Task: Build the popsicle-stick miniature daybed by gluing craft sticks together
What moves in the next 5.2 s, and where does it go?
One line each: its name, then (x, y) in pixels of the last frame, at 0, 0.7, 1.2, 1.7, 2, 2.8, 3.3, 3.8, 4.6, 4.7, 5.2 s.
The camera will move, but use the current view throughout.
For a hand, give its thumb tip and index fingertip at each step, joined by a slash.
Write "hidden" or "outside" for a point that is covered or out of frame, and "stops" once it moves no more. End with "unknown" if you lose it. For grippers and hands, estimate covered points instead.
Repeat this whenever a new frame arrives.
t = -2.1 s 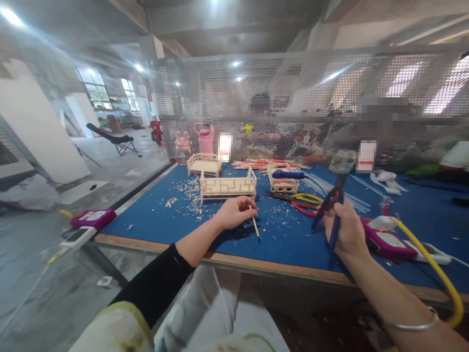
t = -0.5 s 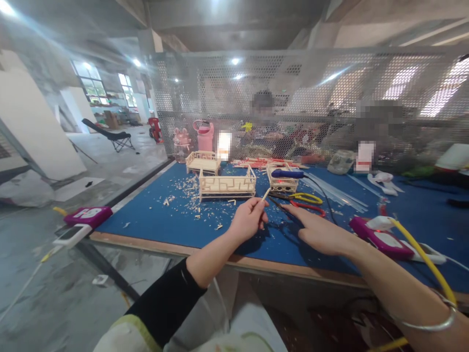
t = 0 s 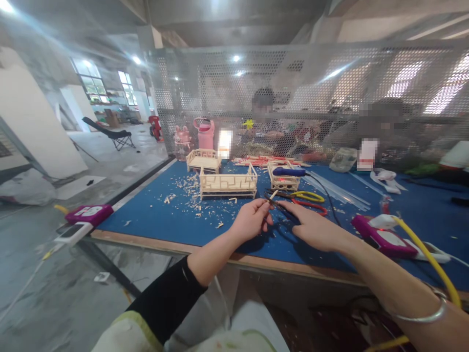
dark blue-handled cutting pliers: (288, 212) (288, 211) (285, 213) (277, 210) (281, 212) (278, 215) (281, 216) hidden hidden hidden hidden
thin wooden craft stick: (270, 198) (274, 197) (275, 198) (271, 195) (272, 197) (254, 196) (245, 195) (254, 198) (245, 180) (243, 179) (242, 178)
left hand: (271, 203)/(273, 211) (270, 205)/(273, 211) (268, 207)/(275, 212) (263, 203)/(269, 211) (266, 204)/(270, 212) (261, 205)/(261, 207) (247, 193)/(247, 198) (254, 197)/(253, 201) (240, 185)/(243, 166) (238, 182)/(240, 161) (224, 175)/(234, 150)
right hand: (293, 229)/(271, 206) (293, 226)/(272, 208) (290, 230)/(270, 211) (283, 223)/(278, 212) (287, 224)/(280, 224) (294, 222)/(287, 219) (289, 227)/(288, 215) (253, 208)/(257, 214) (248, 181)/(244, 183) (246, 181)/(242, 181) (246, 178)/(246, 183)

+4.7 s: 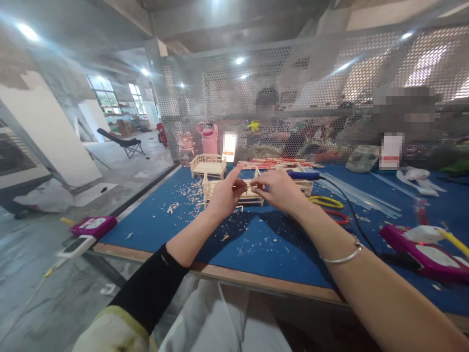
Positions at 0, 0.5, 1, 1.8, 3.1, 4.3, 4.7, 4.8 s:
thin wooden craft stick: (249, 186) (248, 185) (247, 184) hidden (266, 192) (266, 198) (268, 208) (265, 207)
left hand: (244, 189)/(245, 166) (229, 182)/(239, 154) (243, 187)/(246, 162) (241, 190)/(248, 165) (235, 187)/(245, 164) (263, 202)/(265, 211) (269, 213)/(270, 220) (268, 213)/(267, 218)
right hand: (253, 187)/(249, 188) (253, 185)/(253, 190) (252, 186)/(251, 190) (305, 190)/(310, 194) (271, 195)/(270, 201) (269, 201)/(263, 203) (301, 244)/(303, 216) (308, 247)/(308, 224)

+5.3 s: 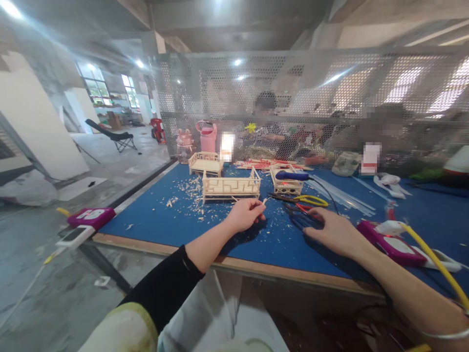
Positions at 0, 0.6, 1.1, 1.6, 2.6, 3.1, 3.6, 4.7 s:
dark blue-handled cutting pliers: (303, 214) (296, 212) (289, 217) (288, 216) (286, 219) (288, 218) (291, 214) (295, 225)
left hand: (265, 207)/(264, 213) (265, 202)/(265, 205) (272, 210)/(273, 213) (271, 212)/(272, 217) (271, 215)/(266, 227) (268, 211)/(267, 221) (264, 210)/(262, 219) (253, 205)/(256, 205)
right hand: (305, 225)/(304, 216) (298, 231)/(280, 212) (293, 236)/(276, 206) (294, 233)/(275, 206) (292, 231)/(286, 222) (295, 236)/(285, 234) (294, 225)/(292, 205) unknown

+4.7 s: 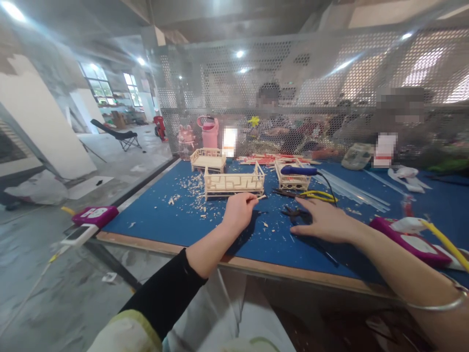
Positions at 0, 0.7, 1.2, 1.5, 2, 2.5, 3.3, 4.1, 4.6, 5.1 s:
thin wooden craft stick: (259, 198) (258, 178) (252, 177) stops
left hand: (257, 201)/(259, 201) (238, 168)/(242, 159) (240, 180)/(254, 165) (245, 179)/(255, 163) (246, 177)/(255, 163) (240, 178)/(254, 160) (241, 166)/(247, 160) (247, 176)/(245, 178) (246, 177)/(244, 181) (245, 177)/(245, 182)

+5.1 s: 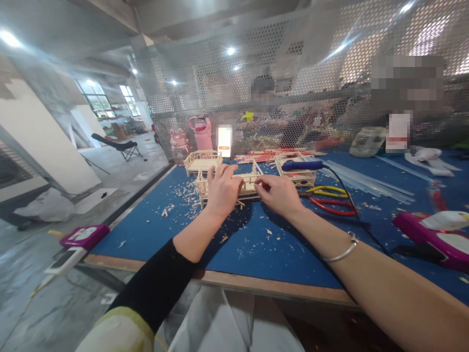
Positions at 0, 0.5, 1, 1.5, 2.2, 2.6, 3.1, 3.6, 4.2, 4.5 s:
thin wooden craft stick: (250, 180) (250, 180) hidden hidden hidden hidden (243, 179) (244, 179) (244, 179) (252, 171)
left hand: (241, 181)/(242, 186) (242, 181)/(242, 184) (242, 181)/(242, 183) (240, 175)/(239, 177) (230, 171)/(230, 167) (237, 177)/(238, 173) (231, 172)/(230, 165) (198, 164)/(197, 161) (239, 185)/(249, 169) (240, 184)/(248, 172)
right hand: (257, 185)/(254, 188) (258, 186)/(254, 189) (282, 170)/(278, 171) (280, 171)/(275, 171) (274, 211)/(273, 198) (281, 195)/(276, 188) (247, 183)/(246, 186) (247, 184)/(249, 190) (248, 184)/(246, 186) (256, 177)/(251, 172)

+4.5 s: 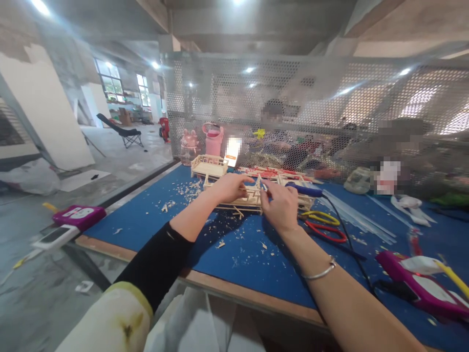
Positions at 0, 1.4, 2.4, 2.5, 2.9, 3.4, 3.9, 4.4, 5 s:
thin wooden craft stick: (259, 184) hidden (265, 185) (264, 185) (264, 188) (264, 186) (265, 189) stops
left hand: (244, 194)/(254, 184) (248, 191)/(251, 186) (216, 184)/(215, 181) (218, 187)/(217, 184) (212, 179)/(215, 179) (235, 190)/(234, 190) (229, 183)/(232, 183) (242, 224)/(245, 217) (242, 223)/(237, 223)
right hand: (262, 190)/(257, 185) (252, 192)/(247, 191) (268, 191)/(264, 194) (266, 192)/(262, 194) (267, 192)/(263, 194) (264, 192)/(260, 193) (266, 194)/(261, 193) stops

